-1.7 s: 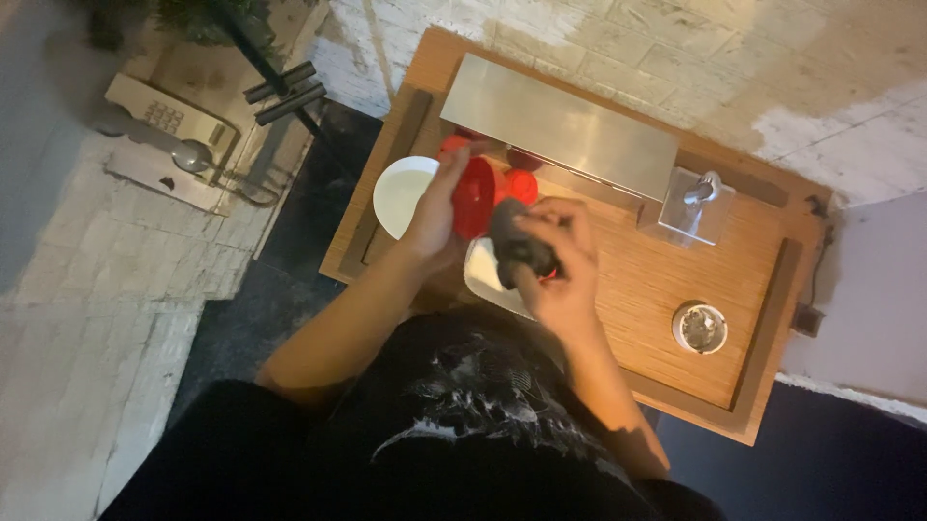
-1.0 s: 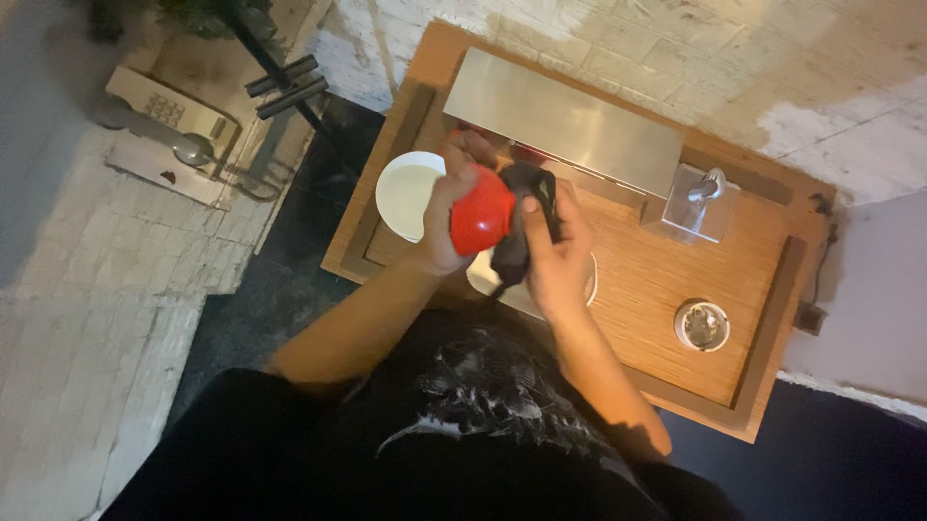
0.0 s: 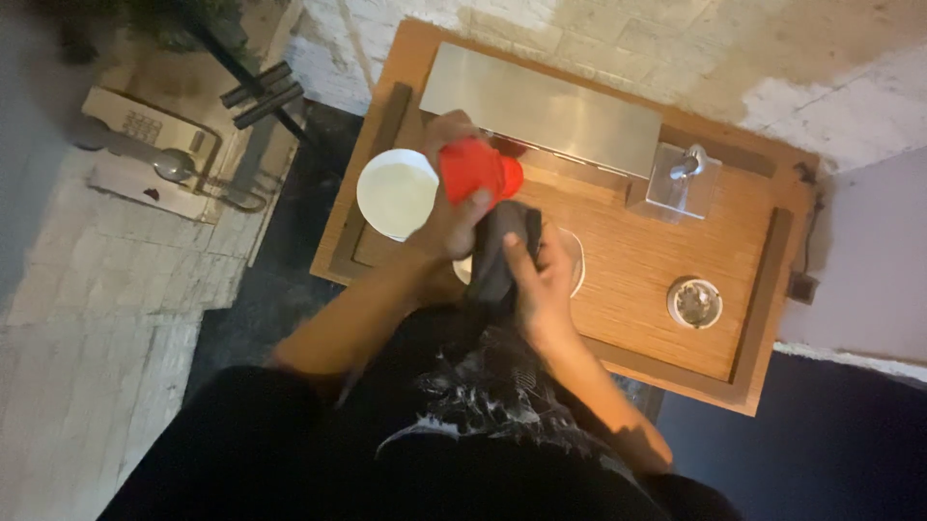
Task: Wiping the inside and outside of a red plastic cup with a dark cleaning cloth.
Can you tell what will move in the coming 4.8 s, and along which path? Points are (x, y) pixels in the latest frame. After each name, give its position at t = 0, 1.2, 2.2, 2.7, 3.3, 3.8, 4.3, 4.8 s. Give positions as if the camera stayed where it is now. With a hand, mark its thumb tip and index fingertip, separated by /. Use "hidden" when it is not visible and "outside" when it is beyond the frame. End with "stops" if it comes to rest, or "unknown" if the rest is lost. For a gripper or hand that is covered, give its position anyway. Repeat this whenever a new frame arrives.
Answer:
dark cleaning cloth: (501, 252) (610, 230) (350, 220) (194, 297) (145, 221) (178, 280) (321, 262) (543, 246)
red plastic cup: (472, 172) (562, 251) (319, 261) (135, 233) (141, 252) (129, 211) (317, 241) (513, 201)
left hand: (484, 199)/(463, 137) (539, 226)/(552, 199) (290, 225)/(323, 183) (100, 207)/(177, 168) (122, 204)/(206, 158) (125, 207)/(153, 157) (295, 217)/(360, 204) (461, 191)/(506, 187)
right hand: (512, 237)/(514, 214) (596, 237)/(600, 198) (339, 229)/(322, 196) (199, 320)/(159, 291) (145, 231)/(115, 190) (178, 268)/(182, 240) (322, 287)/(294, 252) (542, 236)/(559, 208)

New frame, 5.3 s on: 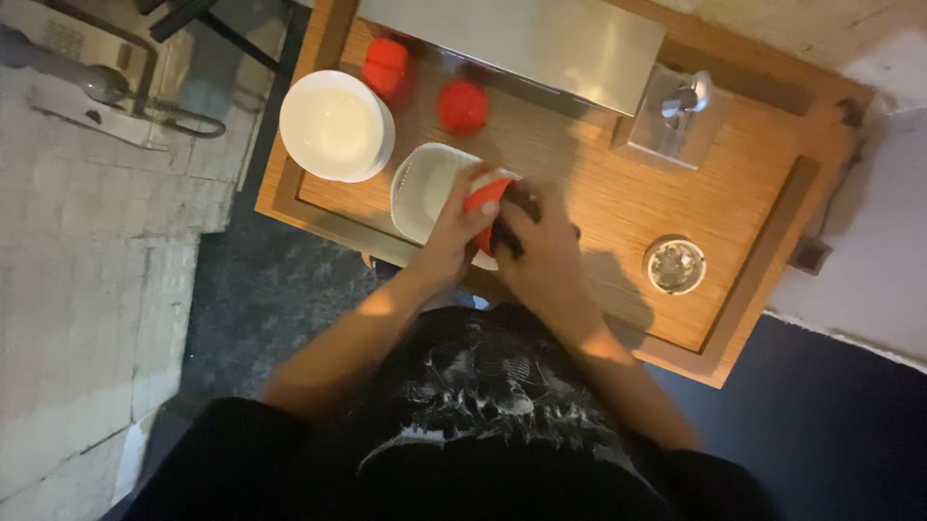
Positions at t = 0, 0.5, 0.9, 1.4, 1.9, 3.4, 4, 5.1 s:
dark cleaning cloth: (516, 220) (510, 251) (511, 243) (507, 246) (515, 245) (463, 158) (357, 230) (260, 354)
red plastic cup: (488, 211) (484, 208) (470, 226) (473, 217) (481, 213) (476, 206) stops
red plastic cup: (462, 107) (462, 107) (462, 107) (462, 107) (462, 107) (412, 119) (357, 199) (256, 320)
left hand: (489, 204)/(488, 162) (490, 199)/(509, 189) (441, 193)/(479, 189) (455, 195)/(463, 187) (466, 198)/(466, 182) (434, 129)/(394, 94) (372, 240)/(310, 168) (149, 413)/(163, 321)
right hand: (500, 239)/(496, 202) (505, 248)/(514, 210) (513, 232)/(508, 202) (497, 225)/(505, 200) (508, 228)/(507, 214) (472, 120)/(460, 112) (346, 240)/(339, 191) (248, 355)/(266, 313)

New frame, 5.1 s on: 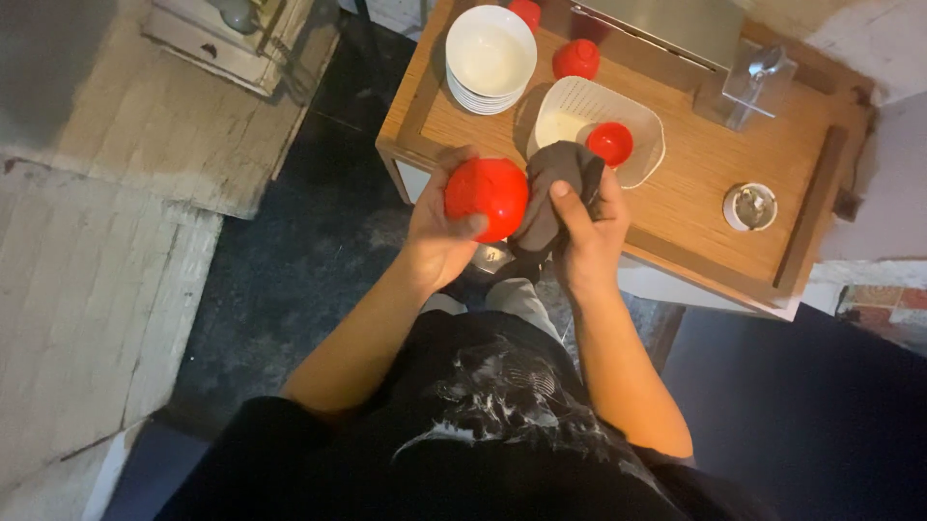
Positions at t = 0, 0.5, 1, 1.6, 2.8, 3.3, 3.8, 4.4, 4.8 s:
dark cleaning cloth: (556, 192) (513, 216) (497, 241) (493, 235) (492, 251) (512, 239) (554, 200) (527, 229) (608, 202)
red plastic cup: (487, 200) (487, 222) (493, 189) (488, 197) (475, 180) (497, 177) (520, 243) (539, 182) (595, 170)
left hand: (482, 223)/(476, 151) (485, 185)/(508, 169) (465, 177)/(497, 163) (469, 169)/(517, 181) (460, 167)/(463, 109) (476, 156)/(487, 108) (521, 189)/(569, 202) (503, 139)/(574, 146) (567, 143)/(620, 140)
right hand: (557, 186)/(571, 151) (508, 226)/(514, 182) (482, 242)/(479, 208) (494, 249)/(492, 212) (508, 220)/(514, 197) (522, 218)/(539, 195) (548, 204)/(550, 169) (516, 248)/(521, 214) (603, 213)/(628, 171)

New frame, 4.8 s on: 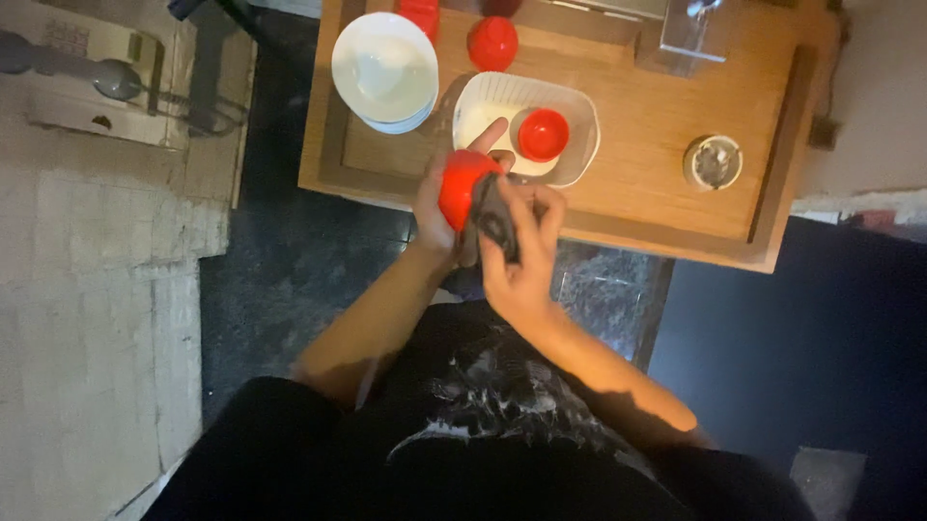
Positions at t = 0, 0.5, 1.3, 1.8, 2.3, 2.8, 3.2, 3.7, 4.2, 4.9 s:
dark cleaning cloth: (491, 221) (598, 181) (615, 123) (627, 127) (671, 110) (651, 134) (591, 91) (523, 101) (608, 116) (450, 209)
red plastic cup: (466, 190) (582, 143) (546, 139) (573, 113) (562, 122) (554, 145) (533, 136) stops
red plastic cup: (492, 43) (492, 43) (492, 43) (492, 43) (492, 43) (492, 43) (509, 66) (488, 65) (575, 60) (379, 202)
left hand: (440, 153)/(502, 134) (561, 112)/(591, 97) (527, 103)/(547, 90) (550, 68)/(596, 56) (588, 129)/(540, 91) (570, 173)/(540, 114) (524, 85)/(494, 29) (492, 90)/(479, 30) (600, 95)/(585, 22) (317, 183)/(373, 163)
right hand: (491, 231)/(503, 184) (591, 191)/(607, 146) (600, 120)/(611, 87) (616, 115)/(620, 92) (670, 82)/(676, 66) (650, 106)/(648, 96) (593, 44)/(579, 60) (524, 60)/(509, 76) (614, 76)/(596, 77) (440, 196)/(442, 164)

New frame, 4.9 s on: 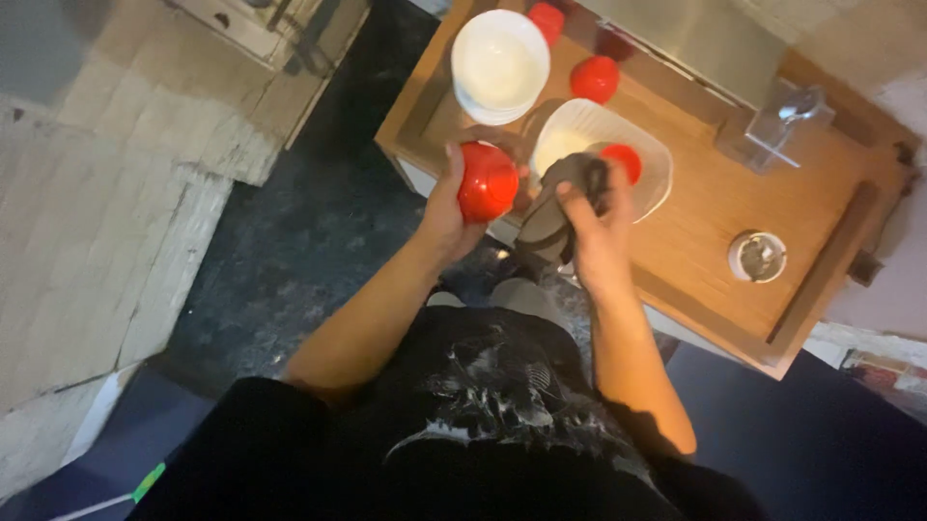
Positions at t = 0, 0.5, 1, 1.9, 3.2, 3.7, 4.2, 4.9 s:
dark cleaning cloth: (562, 204) (447, 235) (473, 236) (730, 156) (721, 180) (704, 189) (729, 171) (680, 186)
red plastic cup: (487, 182) (419, 208) (450, 206) (632, 148) (634, 163) (625, 158) (634, 193) (613, 147)
left hand: (448, 145)/(497, 145) (371, 191)/(410, 161) (414, 185)/(446, 161) (651, 113)/(681, 83) (677, 149)/(654, 118) (662, 142)/(655, 122) (708, 144)/(708, 119) (629, 116)/(636, 92)
right hand: (560, 189)/(568, 162) (440, 248)/(430, 206) (466, 242)/(464, 211) (747, 135)/(756, 118) (734, 151)/(741, 146) (688, 185)/(734, 160) (717, 154)/(742, 121) (701, 150)/(675, 142)

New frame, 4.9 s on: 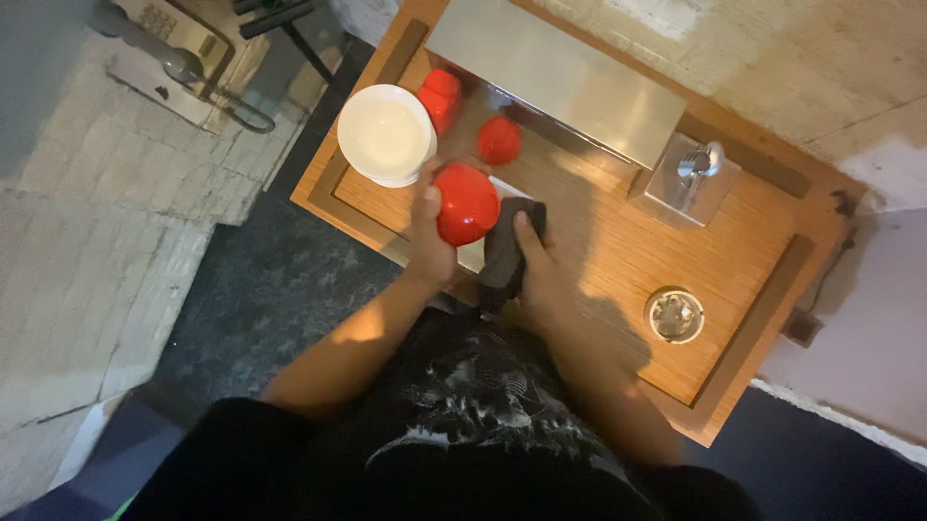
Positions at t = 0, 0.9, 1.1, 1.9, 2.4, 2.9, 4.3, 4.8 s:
dark cleaning cloth: (508, 249) (508, 243) (522, 222) (513, 225) (500, 256) (498, 261) (425, 243) (303, 226)
red plastic cup: (465, 204) (474, 199) (474, 200) (496, 206) (489, 209) (481, 217) (390, 213) (292, 232)
left hand: (428, 188)/(455, 160) (462, 191)/(454, 171) (456, 180)/(458, 169) (476, 178)/(500, 180) (480, 194)/(492, 189) (482, 207)/(485, 193) (383, 203)/(388, 186) (252, 205)/(297, 203)
right hand: (521, 216)/(507, 205) (503, 226)/(524, 207) (508, 214)/(533, 199) (501, 244)/(505, 210) (498, 249)/(503, 221) (482, 266)/(490, 230) (418, 243)/(416, 213) (302, 254)/(287, 222)

